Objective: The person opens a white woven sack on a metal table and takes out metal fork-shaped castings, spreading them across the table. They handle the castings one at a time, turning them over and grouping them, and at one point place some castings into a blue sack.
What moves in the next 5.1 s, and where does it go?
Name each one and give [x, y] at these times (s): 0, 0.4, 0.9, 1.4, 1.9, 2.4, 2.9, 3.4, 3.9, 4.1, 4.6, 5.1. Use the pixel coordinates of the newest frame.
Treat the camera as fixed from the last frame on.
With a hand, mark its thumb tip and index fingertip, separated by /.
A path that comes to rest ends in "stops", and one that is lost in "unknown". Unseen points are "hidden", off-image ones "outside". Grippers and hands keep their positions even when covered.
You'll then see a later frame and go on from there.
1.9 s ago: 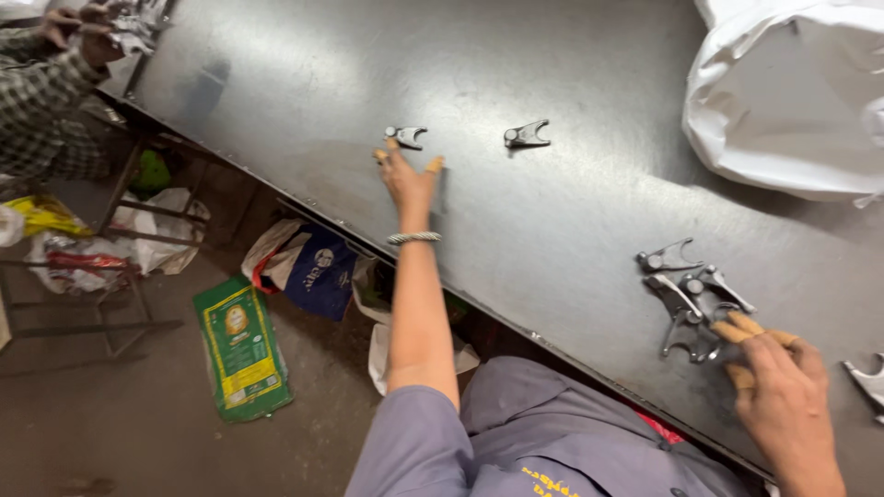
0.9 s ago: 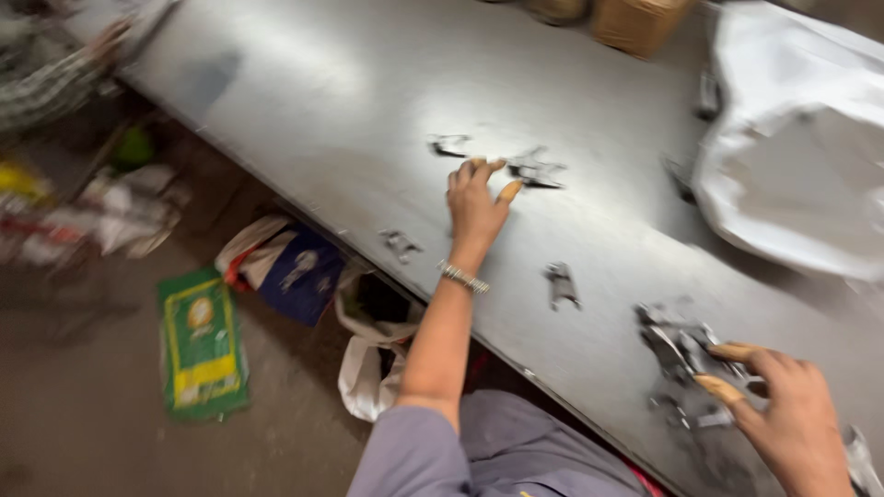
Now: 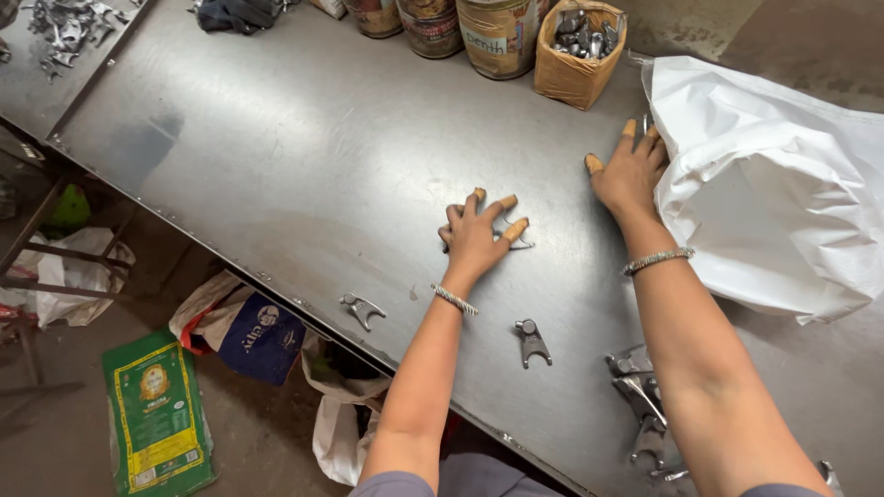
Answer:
metal fork casting: [689, 464] [689, 464] [689, 464] [668, 468] [680, 462] [676, 460] [674, 449] [671, 475] [679, 343] [734, 203] hidden hidden
metal fork casting: hidden hidden hidden hidden hidden hidden [686, 424] [686, 424] [688, 448] [757, 421] hidden hidden
left hand: [527, 226]/[516, 201] [580, 305]/[573, 277] [405, 276]/[370, 255] [460, 306]/[432, 284] [646, 298]/[640, 261] [639, 338]/[645, 313] [637, 446]/[639, 407] [621, 454]/[625, 442] [665, 323]/[636, 313] [682, 234]/[682, 210] [745, 219]/[770, 193] [775, 236]/[782, 211]
right hand: [579, 151]/[636, 107] [585, 209]/[598, 178] [676, 404]/[674, 383] [664, 476]/[662, 437] [665, 476]/[700, 458] [655, 471]/[687, 460] [703, 466]/[675, 453] [688, 464]/[657, 450] [672, 439]/[687, 427] [683, 377]/[700, 370] [651, 258]/[673, 229] [647, 301]/[660, 276]

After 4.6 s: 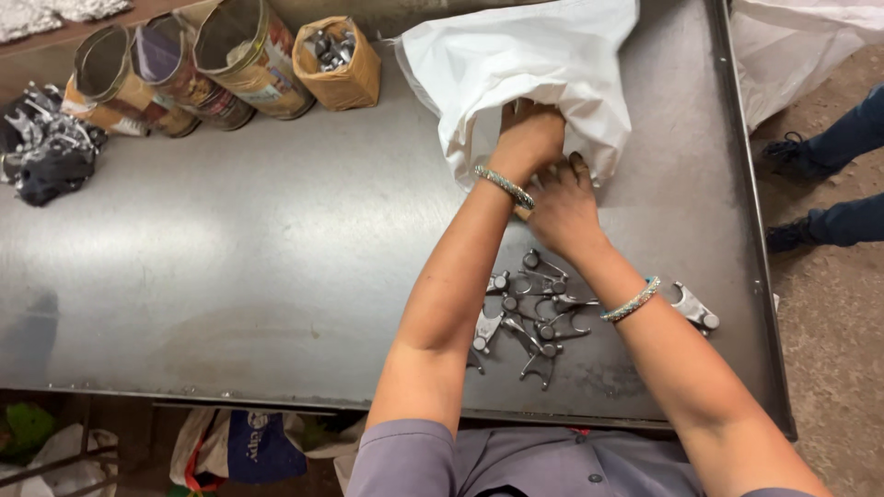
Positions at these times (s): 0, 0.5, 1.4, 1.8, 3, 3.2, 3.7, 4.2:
white woven sack: [525, 90] [527, 98] [523, 164] stops
metal fork casting: hidden hidden [604, 318] [604, 318] hidden hidden [630, 305] [599, 330]
left hand: [560, 121]/[569, 91] [589, 122]/[587, 99] [485, 356]/[408, 286] [469, 330]/[408, 260] [515, 247]/[463, 209] [410, 247]/[377, 245] [488, 282]/[475, 263] [571, 345]/[569, 334]
right hand: [508, 192]/[513, 160] [528, 228]/[528, 202] [643, 323]/[664, 304] outside unknown

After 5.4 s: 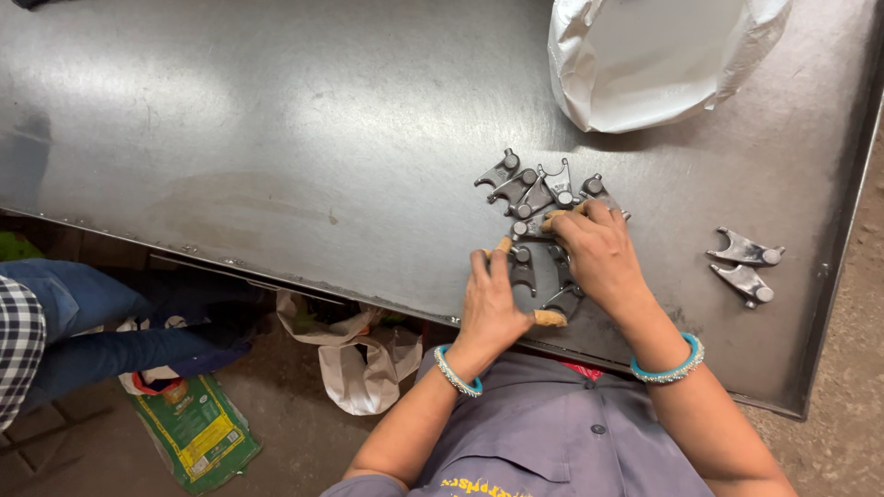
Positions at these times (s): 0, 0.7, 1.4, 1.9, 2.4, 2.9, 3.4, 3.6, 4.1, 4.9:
metal fork casting: [564, 237] [737, 291] stops
metal fork casting: hidden [618, 273] [654, 287] [631, 297] [619, 296] [578, 241] [644, 9] hidden hidden hidden
metal fork casting: hidden hidden hidden hidden [616, 254] [616, 254] [616, 254] [616, 254] [669, 294] [715, 251]
left hand: [530, 312]/[502, 244] [563, 309]/[547, 239] [592, 296]/[574, 229] [599, 299]/[597, 286] [585, 289]/[588, 286] [590, 228]/[576, 227] [597, 227]/[591, 193] [597, 277]/[588, 227] [585, 304]/[595, 247] [559, 303]/[581, 260]
right hand: [562, 238]/[554, 227] [630, 302]/[643, 269] [665, 309]/[681, 272] [655, 306]/[658, 267] [648, 304]/[636, 293] [617, 265]/[632, 249] [653, 298]/[663, 285] [672, 305]/[679, 282] [680, 305]/[689, 280] [616, 316]/[630, 278]

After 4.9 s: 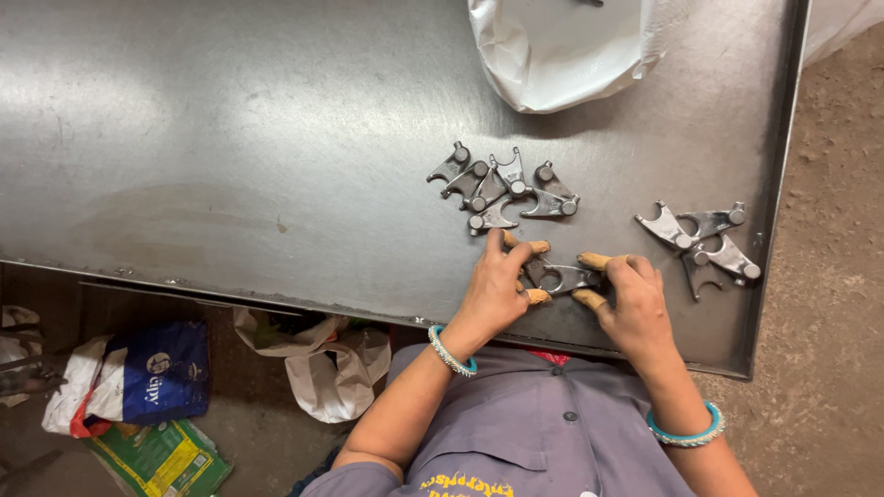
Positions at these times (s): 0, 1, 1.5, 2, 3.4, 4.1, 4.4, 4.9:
metal fork casting: [570, 279] [602, 278] [583, 274] [573, 286] outside hidden hidden hidden
metal fork casting: [535, 269] [535, 269] [535, 269] [535, 269] [583, 257] [580, 265] [578, 267] [709, 221]
left hand: [524, 290]/[542, 246] [552, 270]/[556, 249] [557, 275]/[559, 267] [542, 286]/[549, 264] [538, 237]/[539, 211] [546, 265]/[550, 260] [545, 263]/[548, 259] [495, 226]/[456, 169]
right hand: [579, 298]/[589, 260] [628, 282]/[617, 283] [622, 277]/[596, 276] [604, 307]/[606, 263] [574, 270]/[584, 246] [603, 272]/[593, 251] [601, 276]/[593, 264] [697, 236]/[719, 234]

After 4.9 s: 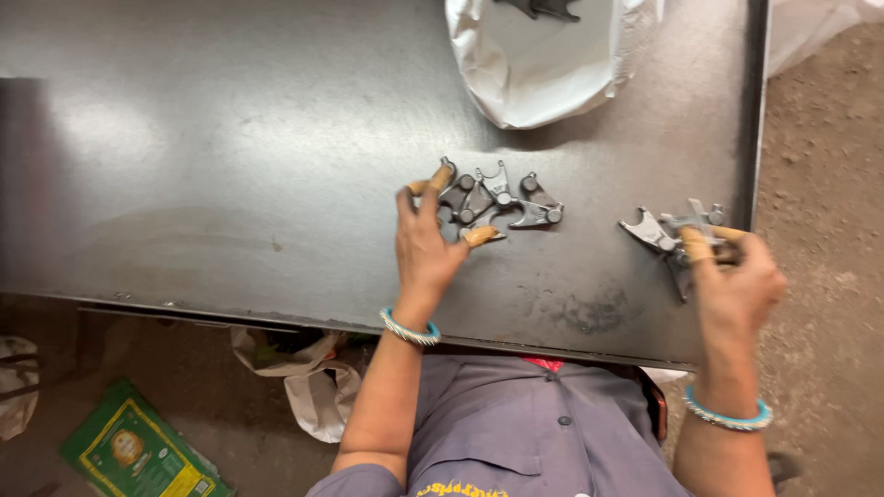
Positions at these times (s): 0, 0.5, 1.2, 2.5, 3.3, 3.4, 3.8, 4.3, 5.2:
metal fork casting: [536, 215] [535, 215] [569, 273] [530, 63] hidden hidden hidden hidden hidden
metal fork casting: hidden [466, 196] [513, 230] [519, 238] [578, 284] [583, 285] [572, 284] [565, 287] [527, 13]
metal fork casting: [457, 193] [457, 193] [531, 232] hidden [541, 241] [541, 241] [541, 241] [541, 241] [567, 268]
metal fork casting: [442, 175] [442, 178] [493, 229] [520, 239] stops
metal fork casting: [481, 233] [481, 233] [507, 268] [520, 280] stops
metal fork casting: [496, 185] [496, 185] [544, 205] stops
left hand: [488, 236]/[446, 183] [466, 250]/[432, 169] [490, 283]/[478, 226] [514, 180]/[510, 146] [491, 276]/[480, 236] [500, 274]/[487, 237] [543, 293]/[545, 260] [539, 289]/[545, 285] [529, 276]/[509, 215]
right hand: [685, 240]/[706, 236] [542, 241]/[554, 204] [570, 289]/[595, 265] [528, 274]/[542, 237] [598, 290]/[601, 279] [604, 291]/[599, 278] [595, 287]/[578, 271] [588, 287]/[576, 276] [553, 280]/[562, 255]

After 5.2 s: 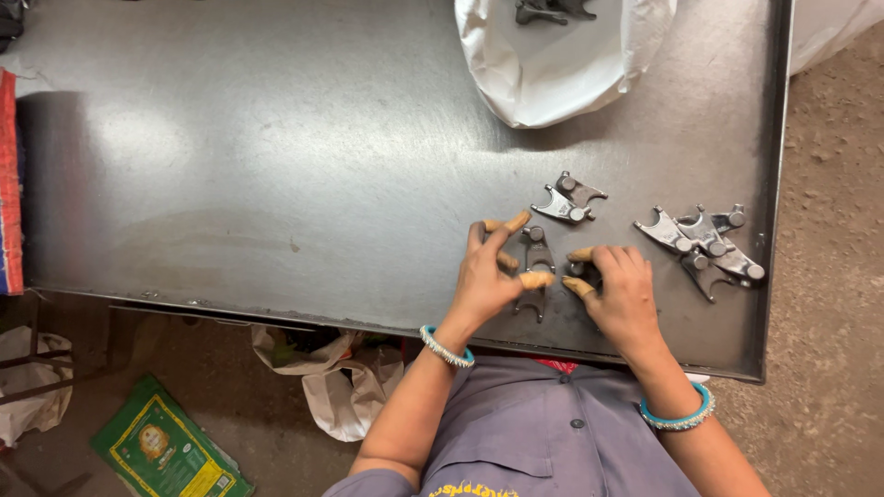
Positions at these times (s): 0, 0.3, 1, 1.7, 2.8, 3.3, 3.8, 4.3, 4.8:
metal fork casting: [580, 269] [593, 275] [592, 290] [577, 279] [543, 11] hidden hidden hidden hidden
metal fork casting: [536, 248] [536, 249] [571, 241] [571, 241] [594, 270] [587, 284] [580, 278] [643, 249] [713, 236]
left hand: [544, 278]/[523, 217] [531, 295]/[521, 244] [568, 302]/[554, 252] [562, 283]/[561, 274] [539, 270]/[545, 247] [551, 278]/[554, 269] [547, 272]/[553, 272] [556, 266]/[558, 249] [576, 222]/[589, 187]
right hand: [568, 283]/[578, 257] [597, 290]/[609, 265] [616, 283]/[612, 249] [602, 287]/[593, 275] [613, 276]/[614, 243] [613, 288]/[609, 254] [606, 285]/[594, 280] [654, 267]/[659, 261] [608, 288]/[626, 256]

